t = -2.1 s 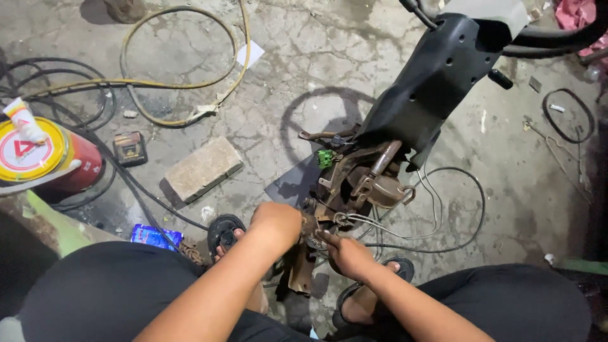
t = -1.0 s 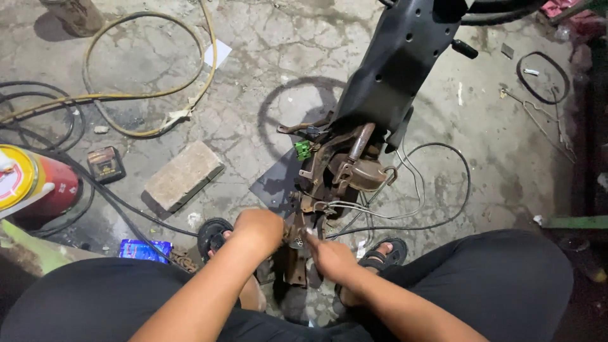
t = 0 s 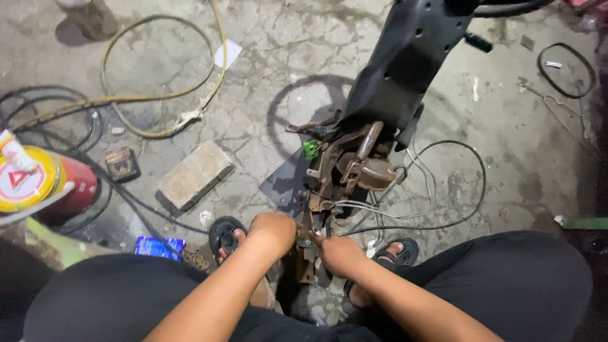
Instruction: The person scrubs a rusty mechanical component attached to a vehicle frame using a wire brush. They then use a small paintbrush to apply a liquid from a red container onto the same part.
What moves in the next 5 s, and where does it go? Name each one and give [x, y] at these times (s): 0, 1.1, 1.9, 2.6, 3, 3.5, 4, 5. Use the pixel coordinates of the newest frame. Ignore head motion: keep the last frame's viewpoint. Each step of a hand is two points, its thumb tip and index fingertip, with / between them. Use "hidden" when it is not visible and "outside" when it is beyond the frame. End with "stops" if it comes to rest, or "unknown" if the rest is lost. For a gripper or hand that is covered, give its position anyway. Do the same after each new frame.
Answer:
rolled piece of reddish-brown sandpaper: [314, 237] [320, 231] [312, 243] [316, 236] [317, 232] [319, 232] [319, 226] [324, 223]
left hand: [277, 234]/[278, 238] [278, 239]/[275, 245] [276, 249]/[278, 254] [279, 242]/[279, 245] [282, 240]/[281, 243] [283, 236]/[282, 241] [279, 241]/[278, 246] [279, 234]/[277, 238]
right hand: [324, 248]/[318, 241] [323, 240]/[316, 232] [321, 258]/[308, 242] [321, 251]/[315, 237] [322, 244]/[315, 235] [326, 243]/[317, 234] [326, 241]/[318, 230] [332, 233]/[323, 226]

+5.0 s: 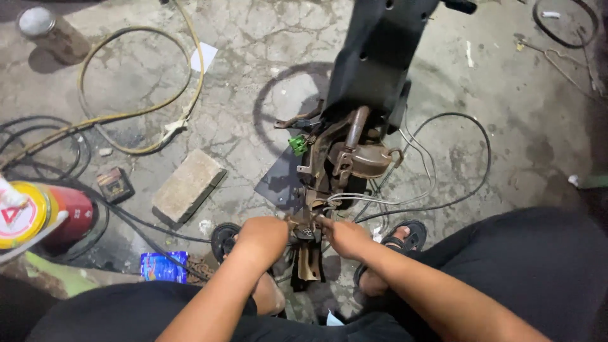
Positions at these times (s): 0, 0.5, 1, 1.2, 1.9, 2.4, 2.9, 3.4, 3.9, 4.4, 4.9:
small paintbrush with red-tipped wooden handle: [293, 225] [296, 227] [294, 226] [294, 233] [290, 234] [292, 236] [295, 250] [315, 235] [293, 240] [276, 227] [255, 212]
rolled piece of reddish-brown sandpaper: [321, 219] [318, 212] [318, 222] [314, 222] [309, 224] [354, 217] [338, 226] [341, 214] [339, 211] [339, 209] [297, 232]
left hand: [275, 236]/[274, 241] [276, 237]/[277, 241] [276, 236]/[278, 242] [279, 241]/[280, 246] [274, 248]/[275, 252] [279, 253]/[279, 254] [307, 283]/[310, 277] [291, 239]/[328, 239] [279, 252]/[276, 255] [265, 264]/[261, 263] [234, 234]/[237, 240]
right hand: [330, 228]/[321, 221] [322, 223]/[318, 218] [325, 230]/[320, 227] [319, 231]/[314, 227] [312, 241]/[306, 230] [358, 229]/[359, 225] [340, 229]/[334, 229] [338, 221]/[339, 223] [336, 212]/[332, 213] [337, 212]/[337, 213] [304, 243]/[284, 229]

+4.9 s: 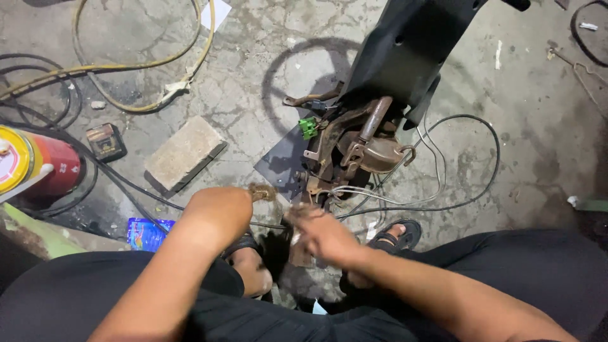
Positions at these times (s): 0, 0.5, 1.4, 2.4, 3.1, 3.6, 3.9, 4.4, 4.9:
small paintbrush with red-tipped wooden handle: [257, 194] [266, 189] [396, 34] [400, 25] [412, 64] [362, 77] [370, 103] [337, 129] [333, 141]
rolled piece of reddish-brown sandpaper: [296, 220] [286, 285] [460, 28] outside [476, 4] [380, 112] [387, 108] [380, 110] [419, 133]
left hand: [232, 214]/[234, 221] [230, 206]/[248, 203] [371, 70]/[387, 33] [368, 65]/[398, 21] [365, 101]/[408, 63] [315, 117]/[357, 79] [326, 129]/[365, 104] [291, 144]/[333, 131] [301, 149]/[328, 145]
right hand: [302, 233]/[284, 216] [284, 281]/[268, 267] [462, 54]/[473, 19] [485, 21]/outside [460, 55]/[473, 4] [396, 135]/[385, 104] [400, 129]/[386, 104] [393, 133]/[378, 106] [423, 138]/[410, 130]

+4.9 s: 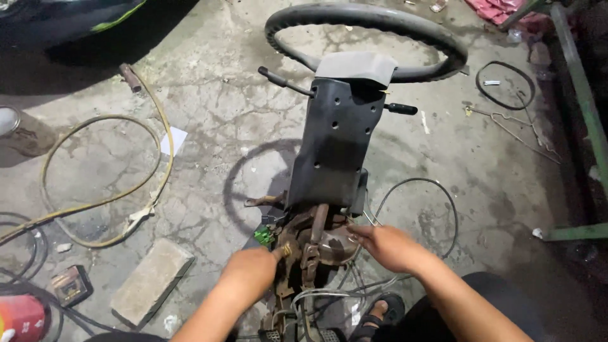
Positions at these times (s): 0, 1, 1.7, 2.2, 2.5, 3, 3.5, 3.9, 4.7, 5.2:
small paintbrush with red-tipped wooden handle: [283, 251] [283, 248] [283, 259] [290, 246] [295, 240] [295, 237] [297, 245] [283, 255] [292, 227] [287, 220]
rolled piece of reddish-brown sandpaper: [354, 231] [330, 240] [332, 231] [329, 232] [328, 234] [330, 235] [327, 234] [338, 230] [332, 206] [313, 233]
left hand: [252, 268]/[280, 253] [249, 269]/[280, 248] [265, 274]/[279, 262] [277, 270]/[288, 248] [283, 257]/[289, 238] [287, 251]/[296, 238] [276, 265]/[291, 246] [259, 276]/[264, 262] [287, 251]/[280, 227] [276, 240]/[273, 224]
right hand: [357, 237]/[348, 228] [336, 249]/[321, 239] [332, 235]/[325, 233] [331, 234]/[333, 239] [334, 238]/[322, 236] [331, 240]/[324, 234] [327, 238]/[319, 234] [342, 238]/[334, 228] [333, 217]/[326, 198] [328, 247]/[316, 234]

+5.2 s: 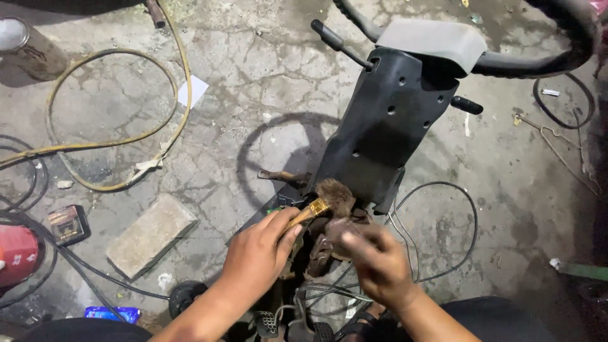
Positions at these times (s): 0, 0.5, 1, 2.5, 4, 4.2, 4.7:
small paintbrush with red-tipped wooden handle: [313, 210] [316, 219] [318, 229] [316, 244] [331, 232] [327, 233] [314, 235]
rolled piece of reddish-brown sandpaper: [342, 233] [348, 214] [355, 206] [354, 221] [370, 205] [363, 207] [386, 209]
left hand: [297, 230]/[296, 211] [307, 240]/[310, 231] [300, 245]/[298, 234] [305, 259]/[306, 246] [285, 215]/[297, 230] [303, 232]/[308, 227] [294, 222]/[306, 231]
right hand: [355, 251]/[347, 236] [363, 226]/[341, 213] [366, 230]/[356, 207] [360, 233]/[355, 215] [366, 222]/[370, 228] [359, 223]/[357, 227] [370, 219]/[377, 232]

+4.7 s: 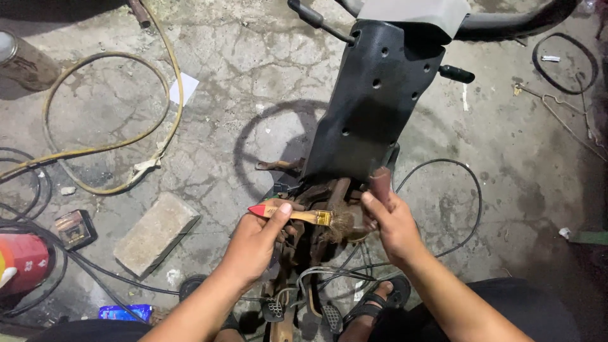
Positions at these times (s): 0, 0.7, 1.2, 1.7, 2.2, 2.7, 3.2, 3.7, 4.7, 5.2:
small paintbrush with red-tipped wooden handle: [309, 217] [305, 219] [298, 215] [296, 216] [295, 214] [307, 204] [336, 209] [327, 231] [291, 221] [299, 217]
rolled piece of reddish-brown sandpaper: [380, 186] [352, 220] [362, 203] [359, 203] [360, 202] [351, 208] [357, 220] [356, 222] [335, 214] [345, 219]
left hand: [287, 205]/[301, 214] [287, 205]/[291, 225] [276, 197]/[289, 215] [274, 195]/[281, 215] [273, 194]/[280, 211] [299, 204]/[303, 196] [313, 235]/[338, 222] [306, 269]/[332, 250] [279, 217]/[289, 218] [277, 210]/[289, 207]
right hand: [365, 197]/[373, 210] [324, 239]/[326, 217] [336, 234]/[353, 229] [338, 236]/[358, 231] [342, 225]/[341, 220] [343, 224]/[360, 225] [360, 233]/[363, 222] [360, 233]/[365, 214] [335, 234]/[332, 215] [340, 240]/[349, 240]

